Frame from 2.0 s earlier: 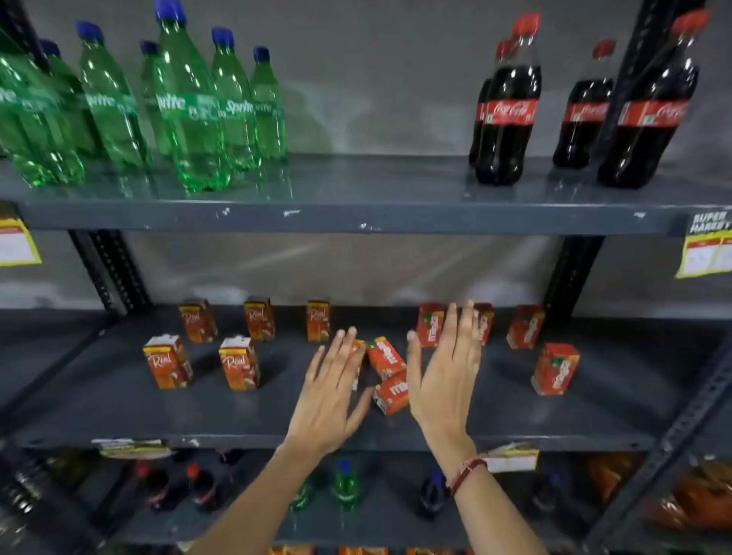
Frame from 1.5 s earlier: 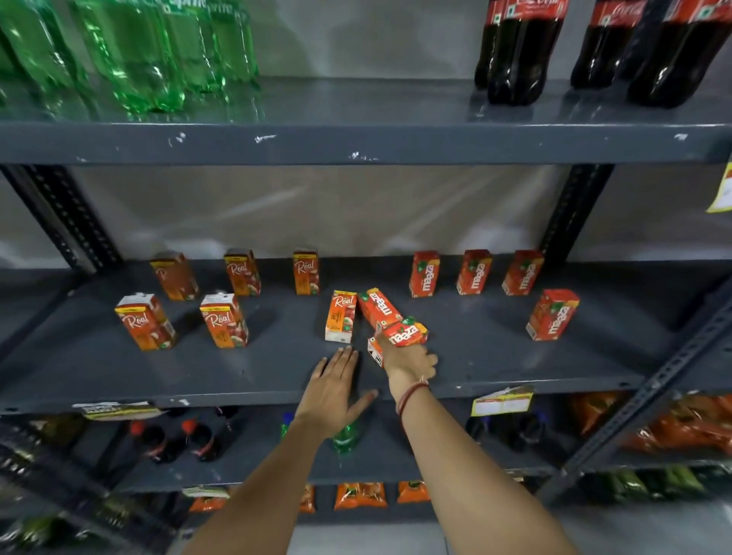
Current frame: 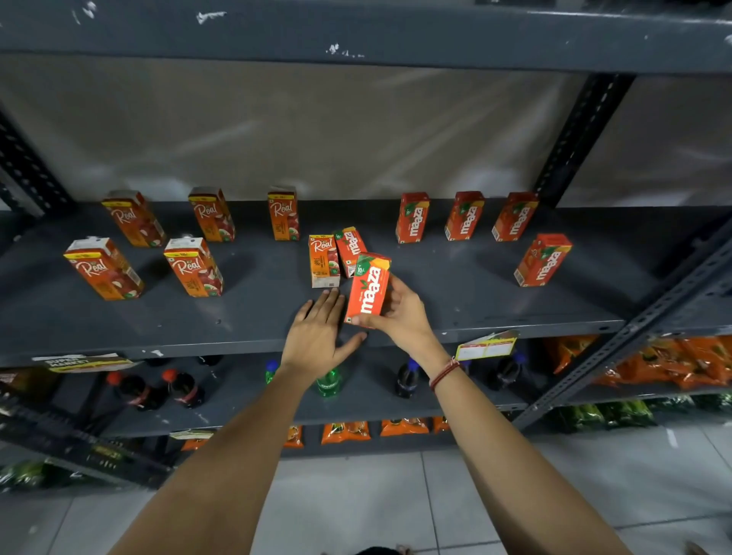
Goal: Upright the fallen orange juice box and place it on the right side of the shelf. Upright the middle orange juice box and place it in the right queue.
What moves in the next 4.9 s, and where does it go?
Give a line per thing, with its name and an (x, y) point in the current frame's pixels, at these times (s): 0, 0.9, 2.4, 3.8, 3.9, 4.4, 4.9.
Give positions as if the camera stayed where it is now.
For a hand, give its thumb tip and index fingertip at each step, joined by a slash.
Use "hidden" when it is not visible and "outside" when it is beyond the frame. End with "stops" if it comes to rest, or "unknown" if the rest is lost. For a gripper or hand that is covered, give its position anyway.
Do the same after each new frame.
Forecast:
red-orange Maaza juice box: (368, 288) (488, 257) stops
red-orange Maaza juice box: (351, 248) (351, 248) (354, 253) (434, 274) (433, 265) (436, 259) (436, 259)
left hand: (363, 331)/(340, 295) (381, 334)/(351, 293) (377, 335)/(348, 298) (378, 347)/(350, 304) (377, 336)/(349, 296) (379, 334)/(351, 292) (314, 319)/(285, 289)
right hand: (351, 319)/(372, 279) (468, 283)/(487, 263) (341, 274)/(360, 266) (420, 296)/(439, 268) (419, 287)/(436, 260) (436, 280)/(437, 282) (317, 269)/(331, 271)

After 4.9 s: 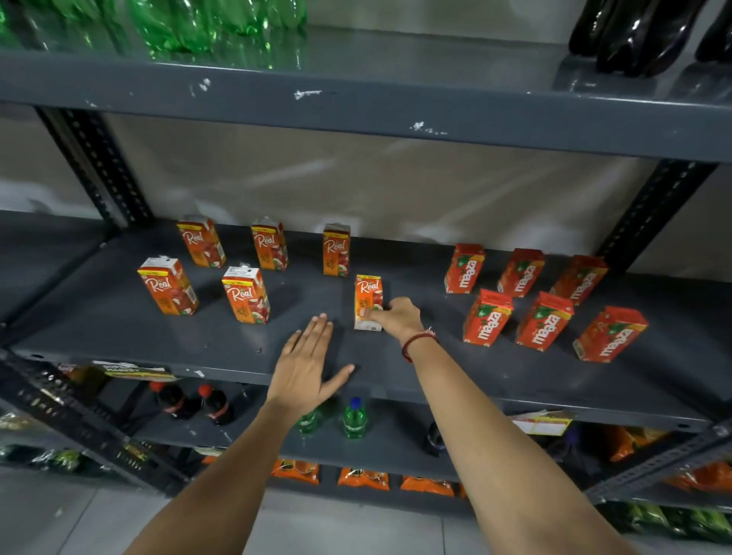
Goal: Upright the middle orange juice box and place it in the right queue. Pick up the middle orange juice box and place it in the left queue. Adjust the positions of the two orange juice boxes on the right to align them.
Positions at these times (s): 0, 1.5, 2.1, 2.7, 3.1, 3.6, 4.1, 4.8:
orange Real juice box: (368, 302) (372, 297) (322, 295) (321, 301) stops
left hand: (352, 364)/(326, 327) (342, 360)/(320, 329) (322, 359)/(299, 333) (320, 359)/(300, 335) (321, 359)/(300, 334) (412, 367)/(401, 345) (502, 343)/(465, 332) (490, 345)/(456, 345)
right hand: (361, 311)/(374, 314) (350, 325)/(371, 308) (311, 322)/(329, 294) (313, 327)/(327, 307) (314, 331)/(328, 309) (480, 354)/(485, 356) (510, 334)/(541, 334) (512, 344)/(539, 336)

